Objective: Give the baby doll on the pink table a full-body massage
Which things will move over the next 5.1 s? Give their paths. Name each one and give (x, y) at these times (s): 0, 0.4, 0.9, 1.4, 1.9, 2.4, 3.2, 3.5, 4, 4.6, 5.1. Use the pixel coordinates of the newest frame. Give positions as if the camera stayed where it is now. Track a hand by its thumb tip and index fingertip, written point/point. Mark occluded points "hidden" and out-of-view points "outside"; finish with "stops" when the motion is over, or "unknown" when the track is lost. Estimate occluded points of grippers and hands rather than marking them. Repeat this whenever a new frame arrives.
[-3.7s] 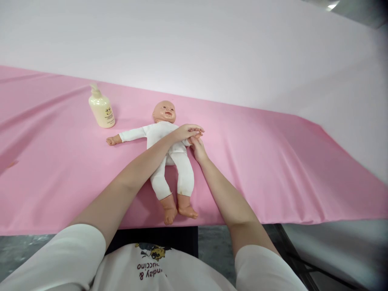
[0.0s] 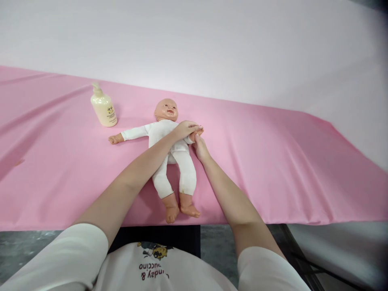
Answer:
right hand: (196, 133)/(186, 134) (204, 131)/(193, 124) (193, 133)/(193, 123) (204, 131)/(216, 125) (207, 130)/(215, 130) unknown

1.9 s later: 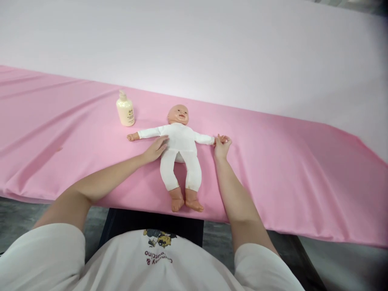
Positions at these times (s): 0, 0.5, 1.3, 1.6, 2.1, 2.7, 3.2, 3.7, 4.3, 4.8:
left hand: (166, 143)/(170, 139) (154, 145)/(149, 136) (148, 129)/(146, 130) (148, 131)/(148, 127) (157, 139)/(153, 127) (144, 129)/(150, 128) (143, 127)/(150, 129) (143, 124)/(145, 129) (138, 122)/(136, 128) (161, 180)/(170, 166)

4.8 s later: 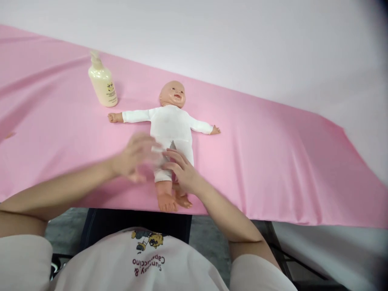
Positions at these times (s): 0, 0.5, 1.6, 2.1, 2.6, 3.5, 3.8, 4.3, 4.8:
left hand: (146, 178)/(157, 160) (171, 212)/(168, 209) (169, 218)/(172, 208) (166, 209)/(172, 198) (157, 210)/(160, 207) (164, 208)/(184, 191) (162, 192)/(178, 176) (164, 188)/(170, 183) (171, 199)/(181, 170)
right hand: (164, 178)/(158, 170) (163, 187)/(154, 175) (165, 198)/(166, 194) (158, 202)/(166, 199) (186, 148)/(181, 147) (188, 140)/(186, 136) (198, 170)/(183, 148) (166, 192)/(173, 181) (170, 190)/(169, 189)

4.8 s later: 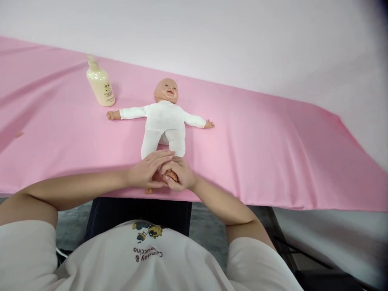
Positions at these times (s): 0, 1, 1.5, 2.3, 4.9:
left hand: (167, 186)/(173, 157) (162, 181)/(175, 159) (158, 145)/(165, 130) (165, 85)/(158, 81) unknown
right hand: (164, 176)/(163, 175) (163, 181)/(165, 176) (161, 181)/(161, 184) (174, 147)/(168, 149) (175, 133)/(169, 132)

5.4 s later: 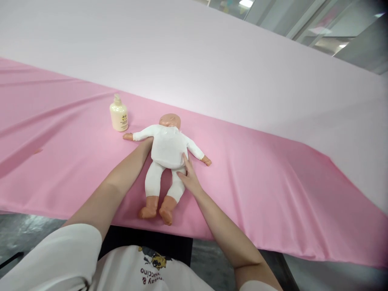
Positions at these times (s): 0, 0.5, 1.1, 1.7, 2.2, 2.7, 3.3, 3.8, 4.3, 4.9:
right hand: (176, 171)/(182, 152) (174, 160)/(169, 159) (151, 142)/(153, 134) (107, 102)/(117, 95) (145, 117)/(152, 102) (162, 159)/(167, 144) (165, 166)/(165, 148) (176, 151)/(169, 151) (174, 151)/(169, 143) (175, 138)/(171, 135)

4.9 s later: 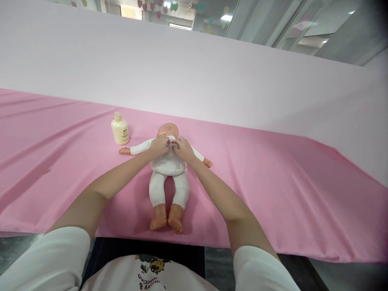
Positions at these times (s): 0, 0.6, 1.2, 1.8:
left hand: (168, 145)/(169, 145) (165, 168)/(168, 166) (166, 151)/(169, 150) (167, 146)/(168, 148)
right hand: (175, 146)/(171, 143) (176, 166)/(171, 163) (173, 154)/(169, 149) (171, 147)/(169, 147)

